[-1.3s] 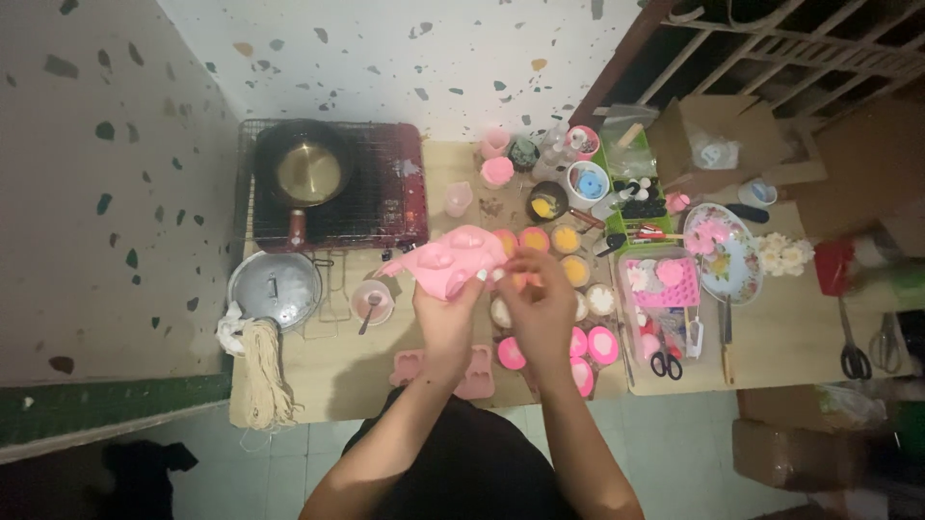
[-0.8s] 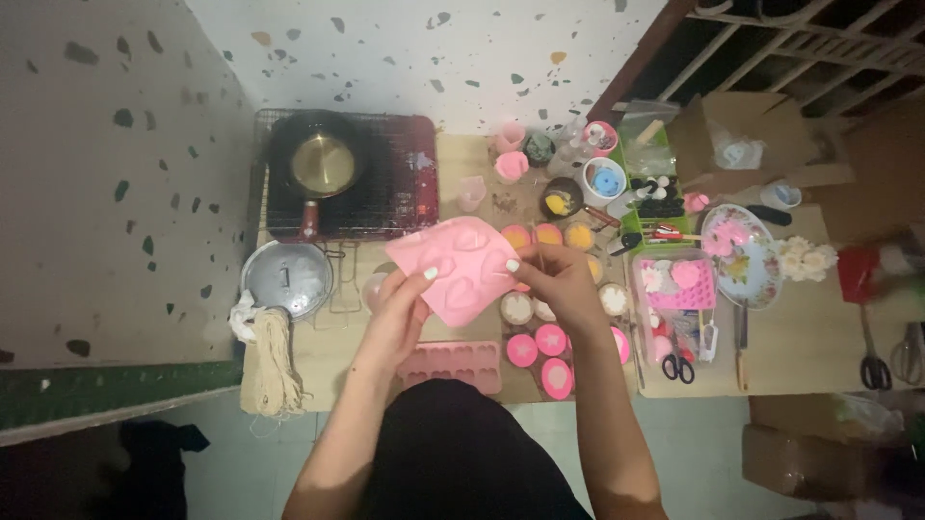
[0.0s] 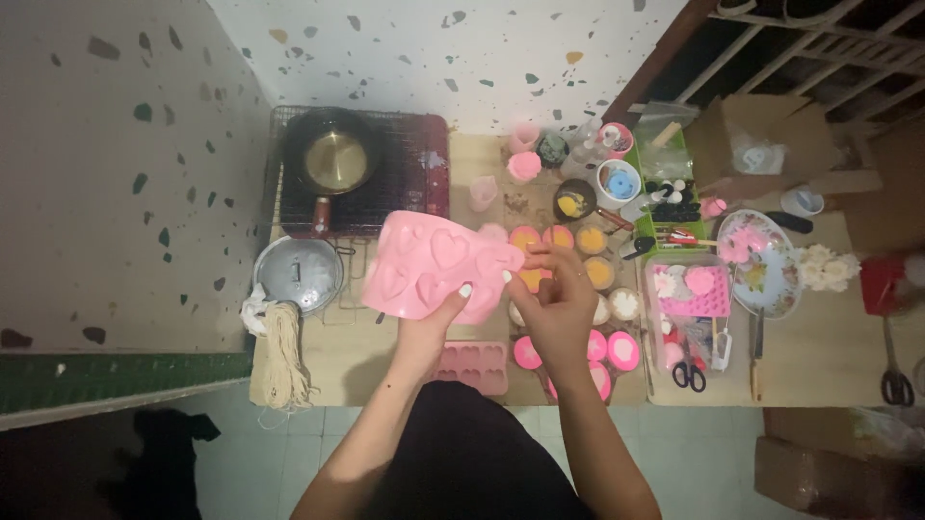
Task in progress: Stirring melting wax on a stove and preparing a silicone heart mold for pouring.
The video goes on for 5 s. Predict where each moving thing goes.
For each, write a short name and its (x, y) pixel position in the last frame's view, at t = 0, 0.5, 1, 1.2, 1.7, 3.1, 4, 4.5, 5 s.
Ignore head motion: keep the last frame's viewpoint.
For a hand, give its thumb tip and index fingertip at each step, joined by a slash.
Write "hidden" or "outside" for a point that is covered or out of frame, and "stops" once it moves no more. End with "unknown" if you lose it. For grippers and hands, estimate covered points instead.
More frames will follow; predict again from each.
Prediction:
pink silicone heart mold: (438, 267) (434, 268) (441, 271) (437, 273) (440, 271) (363, 248) (353, 245) (359, 244) (363, 242)
left hand: (465, 292)/(455, 265) (478, 285)/(462, 257) (482, 285)/(469, 262) (483, 285)/(473, 266) (485, 283)/(478, 267) (390, 270)/(398, 256) (379, 271)/(377, 251) (385, 270)/(383, 250) (409, 269)/(390, 239)
right hand: (511, 278)/(523, 264) (508, 285)/(513, 262) (504, 284)/(507, 264) (502, 285)/(507, 271) (504, 287)/(509, 272) (477, 288)/(477, 292) (461, 280)/(468, 279) (460, 279)/(464, 275) (495, 256)/(493, 243)

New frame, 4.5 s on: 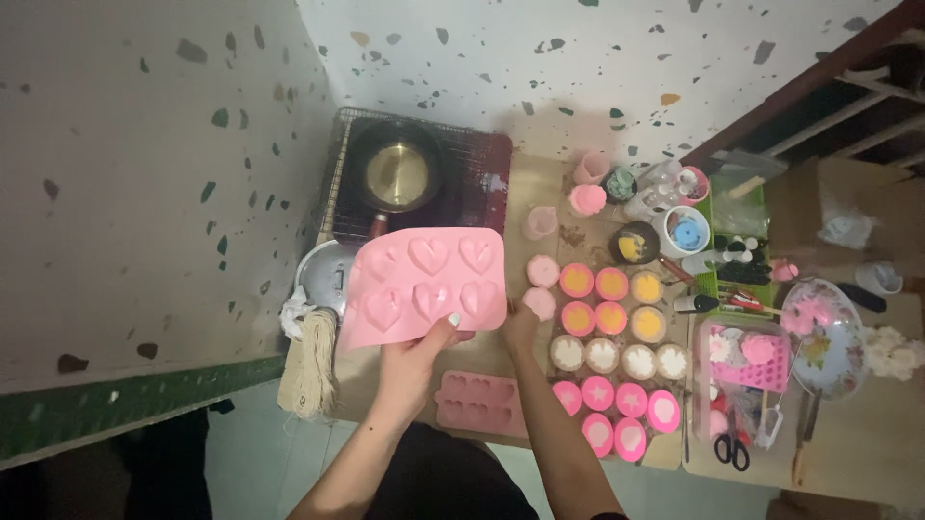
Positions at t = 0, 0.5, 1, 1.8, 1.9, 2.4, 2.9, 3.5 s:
pink silicone heart mold: (425, 283) (431, 284) (489, 285) (512, 304) (513, 306) (509, 309) stops
thin wooden stick: hidden hidden (580, 355) (593, 372) (591, 375) (558, 388) (520, 376) (507, 375)
left hand: (450, 317)/(448, 291) (476, 321)/(458, 283) (525, 331)/(518, 295) (547, 348)/(540, 309) (548, 348)/(537, 306) (555, 354)/(545, 320) (561, 355)/(551, 328) (538, 349)/(527, 317)
right hand: (502, 305)/(506, 300) (551, 297)/(550, 282) (581, 344)/(573, 323) (588, 357)/(623, 338) (587, 356)/(621, 340) (573, 365)/(590, 360) (564, 361)/(578, 346) (548, 370)/(564, 352)

